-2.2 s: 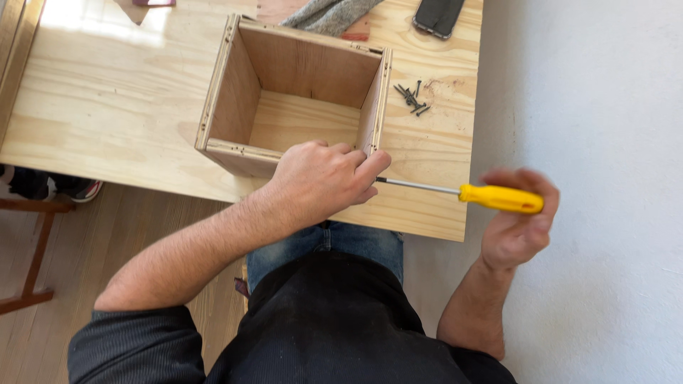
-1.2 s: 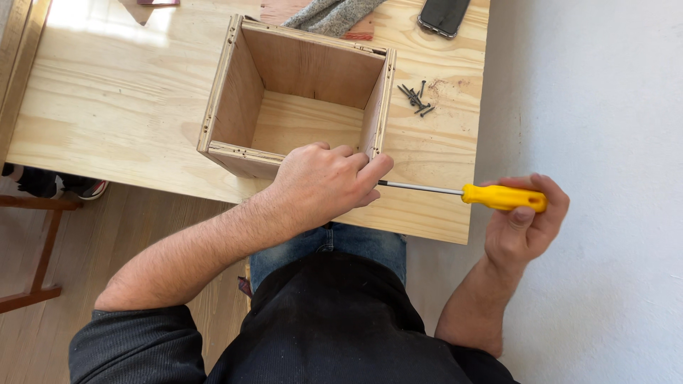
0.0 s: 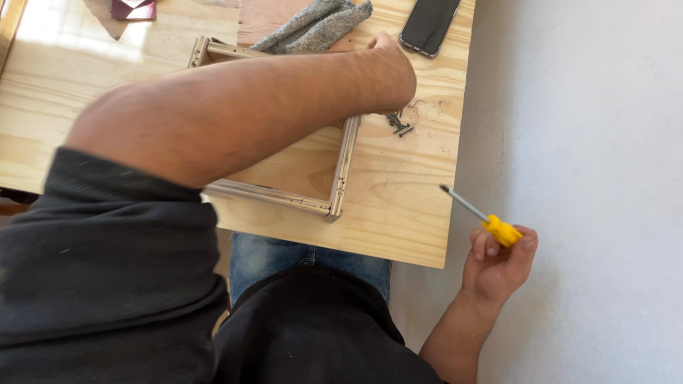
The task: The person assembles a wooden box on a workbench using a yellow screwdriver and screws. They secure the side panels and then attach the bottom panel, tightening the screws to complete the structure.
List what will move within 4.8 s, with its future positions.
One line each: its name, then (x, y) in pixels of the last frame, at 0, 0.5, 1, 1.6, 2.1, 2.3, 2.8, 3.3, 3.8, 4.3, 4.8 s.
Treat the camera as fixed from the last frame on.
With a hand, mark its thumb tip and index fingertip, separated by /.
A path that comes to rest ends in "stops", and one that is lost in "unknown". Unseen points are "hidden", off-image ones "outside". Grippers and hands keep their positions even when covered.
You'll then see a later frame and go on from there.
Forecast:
yellow-handled screwdriver: (490, 223) (479, 216) (479, 217) (486, 208) (462, 229) (445, 243) (432, 247) (443, 251) (426, 242) stops
dark screw: hidden hidden hidden hidden (372, 230) (359, 248) (344, 258) (367, 220) (348, 212) (345, 211) (349, 207)
left hand: (380, 109)/(387, 93) (388, 100)/(392, 85) (381, 110)/(386, 95) (425, 90)/(437, 92) (388, 241)/(385, 230) (375, 259)/(374, 249) (358, 272)/(360, 257) (379, 230)/(390, 224) (355, 216)/(367, 208) (350, 215)/(362, 206) (326, 240)/(300, 201)
right hand: (531, 238)/(510, 235) (513, 228)/(500, 228) (513, 228)/(496, 229) (517, 227)/(498, 223) (499, 247)/(481, 231) (481, 256)/(465, 243) (472, 264)/(456, 250) (480, 273)/(479, 263) (465, 261)/(470, 250) (465, 254)/(465, 241) (459, 257)/(460, 245)

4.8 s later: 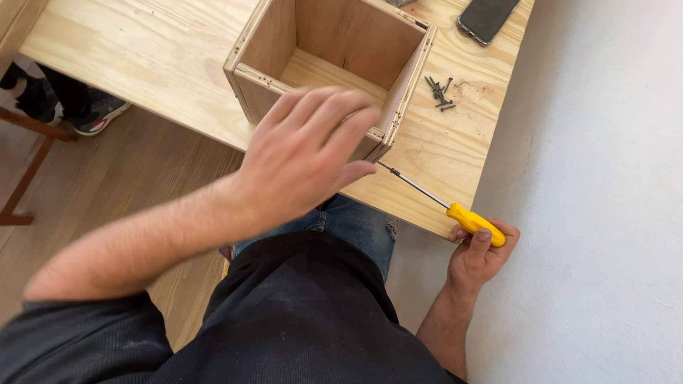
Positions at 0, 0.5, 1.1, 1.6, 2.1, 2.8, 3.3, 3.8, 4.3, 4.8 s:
yellow-handled screwdriver: (452, 210) (453, 214) (455, 213) (454, 219) (450, 227) (446, 222) (456, 214) (457, 213) (492, 181) (503, 131)
plywood box: (331, 68) (331, 70) (329, 70) (341, 69) (336, 66) (336, 64) (338, 68) (333, 67) (313, 75) (329, 33)
dark screw: (385, 166) (389, 168) (394, 171) (384, 176) (381, 181) (380, 178) (388, 176) (390, 169) (419, 126) (431, 75)
left hand: (375, 173)/(373, 114) (386, 171)/(366, 134) (386, 172)/(371, 137) (438, 132)/(381, 148) (426, 135)/(374, 150) (428, 127)/(385, 154) (433, 130)/(406, 153) (395, 155)/(355, 129) (450, 47)/(382, 32) (445, 21)/outside
right hand: (489, 230)/(489, 222) (487, 236)/(491, 227) (480, 238)/(492, 227) (480, 242)/(493, 230) (476, 250)/(492, 238) (471, 245)/(476, 231) (476, 235)/(496, 225) (479, 235)/(495, 224) (526, 205)/(526, 193) (538, 144)/(532, 146)

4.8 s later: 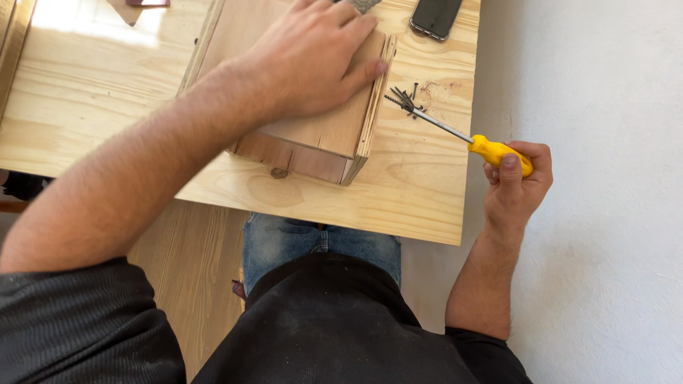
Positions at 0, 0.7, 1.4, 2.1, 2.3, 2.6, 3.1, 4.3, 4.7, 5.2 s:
yellow-handled screwdriver: (476, 143) (471, 152) (465, 149) (472, 137) (471, 123) (477, 103) (471, 97) (471, 97) (471, 99) (466, 104)
plywood box: (284, 91) (287, 74) (282, 81) (272, 95) (269, 95) stops
dark screw: (394, 101) (384, 114) (376, 104) (373, 103) (370, 105) (372, 103) (372, 103) stops
left hand: (391, 67)/(374, 25) (345, 151)/(368, 135) (338, 128)/(328, 145) (316, 144)/(321, 168) (312, 145)/(318, 169) (314, 146)/(317, 169) (316, 145)/(318, 166) (317, 151)/(320, 171) stops
right hand: (512, 152)/(508, 151) (509, 162)/(508, 155) (504, 163)/(507, 157) (513, 160)/(525, 140) (538, 135)/(516, 125) (548, 98)/(539, 90) (551, 86)/(514, 89) (530, 98)/(545, 64) (537, 92)/(532, 69) (545, 99)/(514, 81)

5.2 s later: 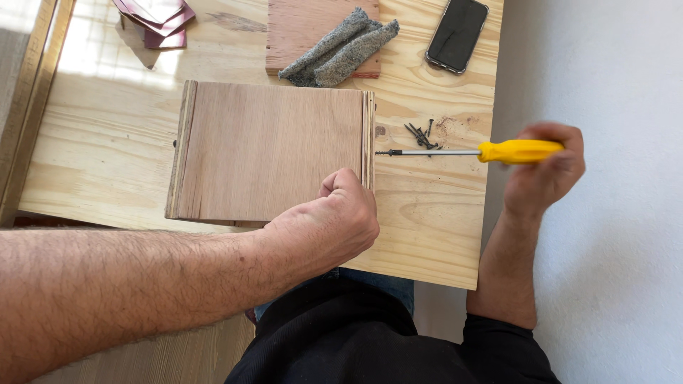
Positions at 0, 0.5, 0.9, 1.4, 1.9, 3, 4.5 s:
yellow-handled screwdriver: (482, 151) (488, 151) (491, 152) (490, 147) (489, 144) (493, 143) (500, 140)
plywood box: (272, 153) (272, 153) (273, 153) (272, 156) (272, 156) (274, 165) (290, 150)
dark screw: (382, 153) (382, 153) (382, 152) (382, 153) (383, 152) (393, 159) (397, 149)
left hand: (328, 213)/(327, 230) (328, 213)/(327, 231) (329, 213)/(327, 230) (332, 214)/(330, 234) (332, 211)/(328, 230) (326, 106)/(348, 88) (408, 114)/(362, 107)
right hand: (569, 157)/(534, 129) (558, 155)/(564, 122) (565, 160)/(580, 122) (547, 154)/(571, 128) (554, 147)/(575, 121) (553, 140)/(562, 119) (585, 109)/(554, 129)

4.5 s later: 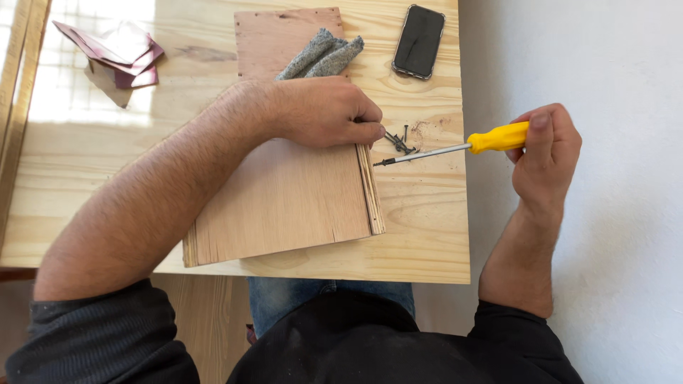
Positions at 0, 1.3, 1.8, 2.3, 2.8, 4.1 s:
yellow-handled screwdriver: (473, 144) (475, 144) (471, 150) (469, 158) (475, 164) (472, 218)
plywood box: (277, 179) (278, 181) (278, 184) (277, 182) (274, 189) (264, 190)
dark screw: (379, 163) (378, 164) (378, 165) (377, 162) (378, 173) (372, 196)
left hand: (385, 132)/(340, 131) (385, 131)/(342, 132) (385, 133)/(339, 132) (384, 130)/(341, 134) (386, 143)/(342, 144) (389, 175)/(351, 170)
right hand: (544, 110)/(520, 129) (519, 144)/(535, 124) (528, 139)/(517, 143) (460, 179)/(499, 153) (454, 170)/(485, 150) (473, 229)/(478, 249)

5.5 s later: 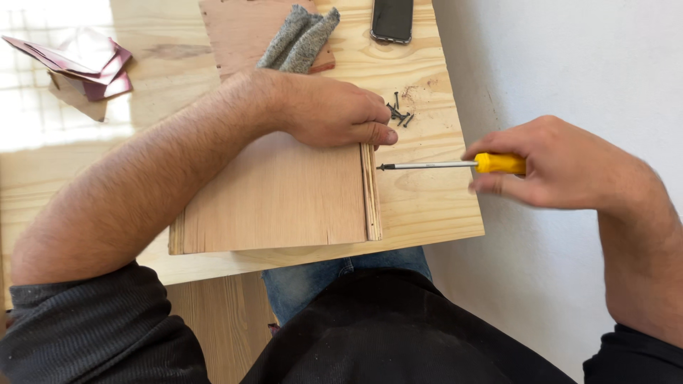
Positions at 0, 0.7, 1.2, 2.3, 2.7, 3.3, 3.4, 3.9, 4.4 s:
yellow-handled screwdriver: (478, 163) (483, 156) (483, 150) (480, 174) (484, 154) (478, 162) (481, 153) (471, 181) (482, 163)
right hand: (473, 188)/(465, 163) (490, 165)/(504, 149) (475, 158)/(492, 132) (478, 183)/(471, 190) (477, 163)/(506, 136) (476, 182)/(489, 159) (466, 164)/(501, 132) (472, 179)/(485, 214) (478, 171)/(494, 153)

